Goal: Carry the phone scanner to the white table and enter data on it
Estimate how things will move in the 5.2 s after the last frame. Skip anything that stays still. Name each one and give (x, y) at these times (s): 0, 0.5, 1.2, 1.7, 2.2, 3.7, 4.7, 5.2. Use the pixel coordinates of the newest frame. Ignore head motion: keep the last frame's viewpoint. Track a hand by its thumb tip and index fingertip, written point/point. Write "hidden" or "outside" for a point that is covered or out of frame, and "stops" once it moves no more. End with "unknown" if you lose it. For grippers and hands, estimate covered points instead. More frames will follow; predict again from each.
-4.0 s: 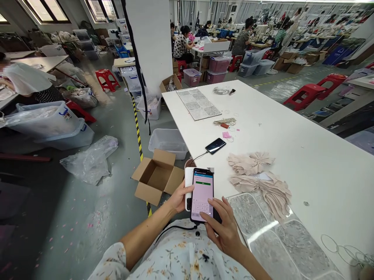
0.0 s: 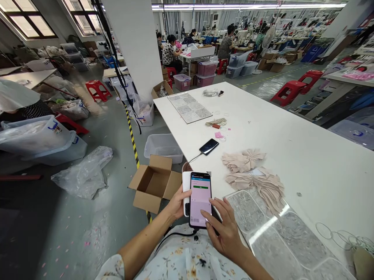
right hand: (213, 220)/(204, 212) (209, 219)/(201, 209) (218, 227)/(210, 221) (208, 222)/(199, 215) (205, 220)/(196, 212) (208, 233)/(198, 226) (216, 229)/(206, 223) (222, 223)/(214, 215)

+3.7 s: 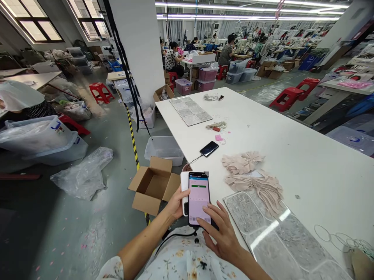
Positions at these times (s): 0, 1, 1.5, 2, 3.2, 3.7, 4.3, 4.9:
right hand: (209, 228)/(199, 221) (216, 225)/(207, 218) (222, 218)/(214, 210) (218, 222)/(209, 216) (219, 222)/(209, 215) (218, 221)/(210, 214) (215, 223)/(207, 215) (221, 221)/(214, 214)

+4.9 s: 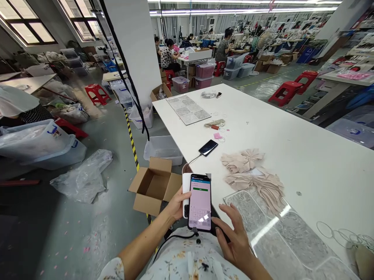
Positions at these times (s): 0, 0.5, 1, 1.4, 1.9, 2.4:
left hand: (192, 193)/(195, 181) (195, 200)/(197, 185) (195, 200)/(197, 186) (194, 198)/(196, 188) (193, 196)/(195, 183) (191, 194)/(192, 182)
right hand: (221, 226)/(213, 219) (214, 209)/(206, 197) (213, 209)/(206, 197) (227, 210)/(222, 198) (226, 213)/(225, 213) (217, 215)/(215, 216)

